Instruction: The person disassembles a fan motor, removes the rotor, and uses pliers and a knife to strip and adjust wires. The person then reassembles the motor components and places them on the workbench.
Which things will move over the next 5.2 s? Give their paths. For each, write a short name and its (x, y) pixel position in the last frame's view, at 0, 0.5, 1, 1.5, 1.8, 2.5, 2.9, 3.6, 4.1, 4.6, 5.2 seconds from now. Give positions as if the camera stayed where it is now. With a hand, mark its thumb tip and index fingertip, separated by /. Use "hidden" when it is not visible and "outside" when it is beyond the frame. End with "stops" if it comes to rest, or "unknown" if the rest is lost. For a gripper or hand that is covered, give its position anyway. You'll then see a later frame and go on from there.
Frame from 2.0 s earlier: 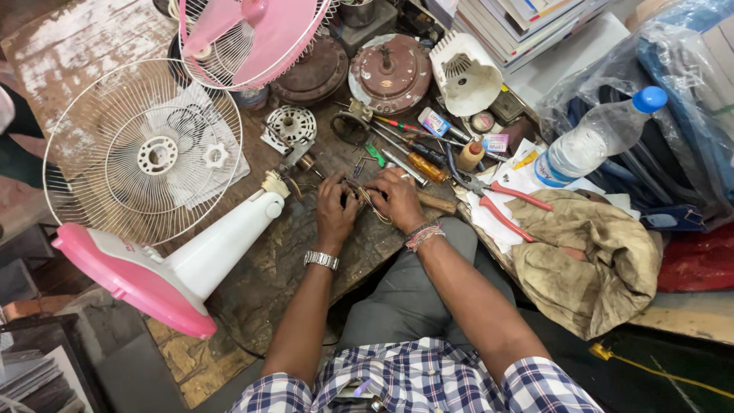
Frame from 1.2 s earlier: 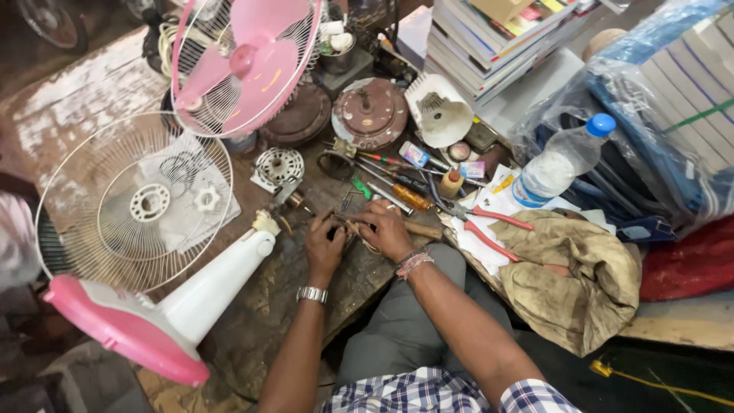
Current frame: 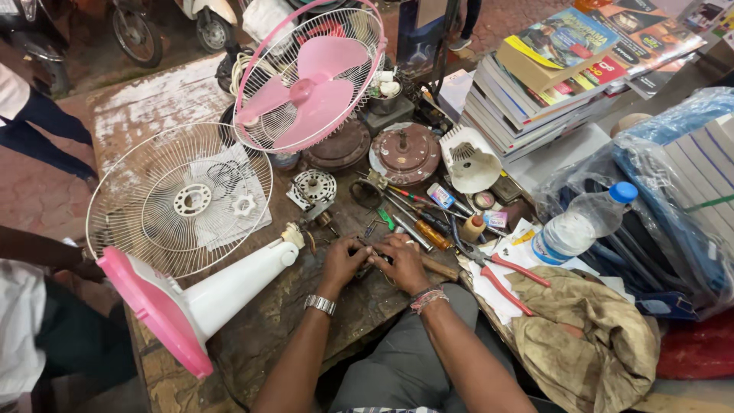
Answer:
fan motor stator with copper windings and wires: (361, 259) (363, 258) (356, 249) (361, 245) (363, 248) (360, 246) (363, 247) (363, 245) (367, 245) (357, 248) (368, 247)
small pink knife: hidden hidden (387, 264) (402, 264) (384, 241) (367, 240) (369, 240) (381, 232) (390, 226) (372, 280) (376, 280)
left hand: (370, 250)/(363, 254) (365, 255)/(363, 253) (357, 247)/(354, 247) (365, 246)/(362, 244) (367, 247)/(362, 245) (365, 246)/(361, 243) (367, 246)/(362, 244) (367, 248)/(365, 247) (365, 247)/(362, 245) (328, 252)/(323, 248) (375, 255)/(377, 236)
right hand: (371, 262)/(374, 246) (378, 259)/(380, 243) (407, 265)/(410, 260) (415, 271)/(420, 260) (399, 249)/(398, 238) (374, 244)/(375, 240) (377, 245)/(377, 239) (380, 249)/(382, 249) (399, 233)/(399, 228) (389, 288)/(382, 277) (384, 285)/(390, 277)

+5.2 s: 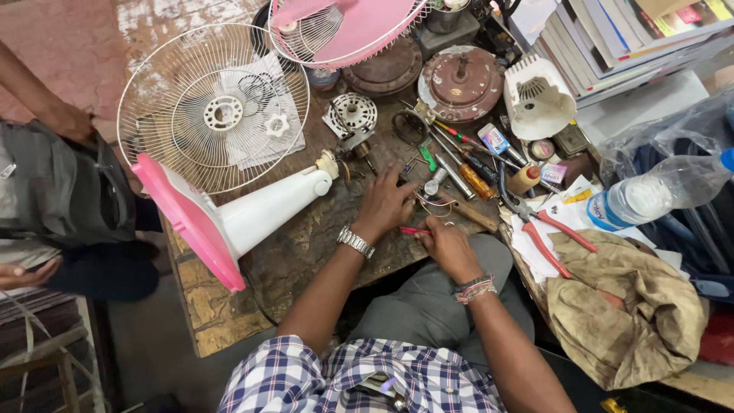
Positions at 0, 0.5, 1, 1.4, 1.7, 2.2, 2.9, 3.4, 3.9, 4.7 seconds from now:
left hand: (412, 203)/(417, 182) (411, 204)/(413, 185) (411, 203)/(409, 192) (412, 201)/(414, 186) (413, 191)/(414, 185) (413, 188)/(410, 189) (414, 194)/(413, 186) (413, 201)/(413, 193) (406, 215)/(408, 194) (413, 209)/(411, 202)
right hand: (418, 235)/(425, 228) (417, 233)/(423, 227) (419, 234)/(425, 228) (420, 231)/(424, 227) (424, 231)/(427, 226) (423, 230)/(426, 226) (421, 229)/(424, 223) (423, 222)/(426, 217) (424, 210)/(424, 202) (417, 206)/(421, 208)

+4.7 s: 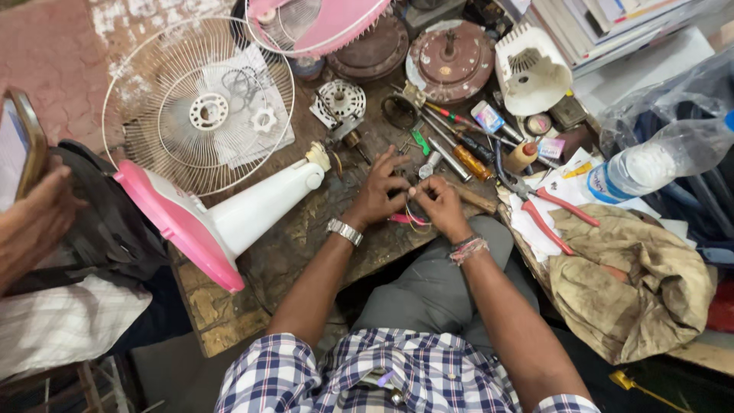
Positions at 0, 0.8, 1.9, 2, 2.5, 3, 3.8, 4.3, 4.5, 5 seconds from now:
fan motor stator with copper windings and wires: (400, 189) (393, 191) (393, 193) (393, 193) (392, 179) (396, 171) stops
left hand: (409, 196)/(406, 189) (388, 195)/(385, 191) (399, 208)/(396, 177) (401, 208)/(395, 178) (403, 193)/(387, 164) (394, 214)/(378, 184) (132, 214)/(176, 220) (4, 170)/(88, 158) outside/(78, 149) outside/(69, 162)
right hand: (413, 192)/(418, 194) (409, 203)/(411, 194) (414, 211)/(409, 210) (421, 202)/(414, 201) (443, 180)/(441, 176) (468, 174)/(480, 162) (440, 237)/(445, 221) (433, 233)/(434, 224) stops

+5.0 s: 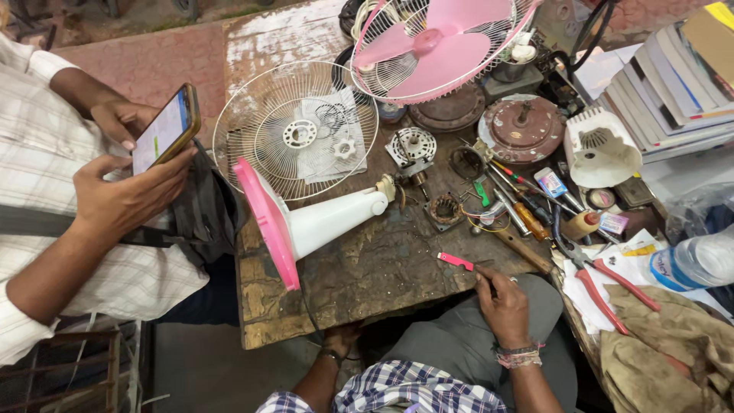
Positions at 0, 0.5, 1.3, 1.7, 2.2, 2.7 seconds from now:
left hand: (118, 161)/(186, 154) (116, 176)/(185, 169) (128, 187)/(188, 177) (117, 189)/(175, 193) (129, 200)/(178, 202) (159, 221)/(184, 193)

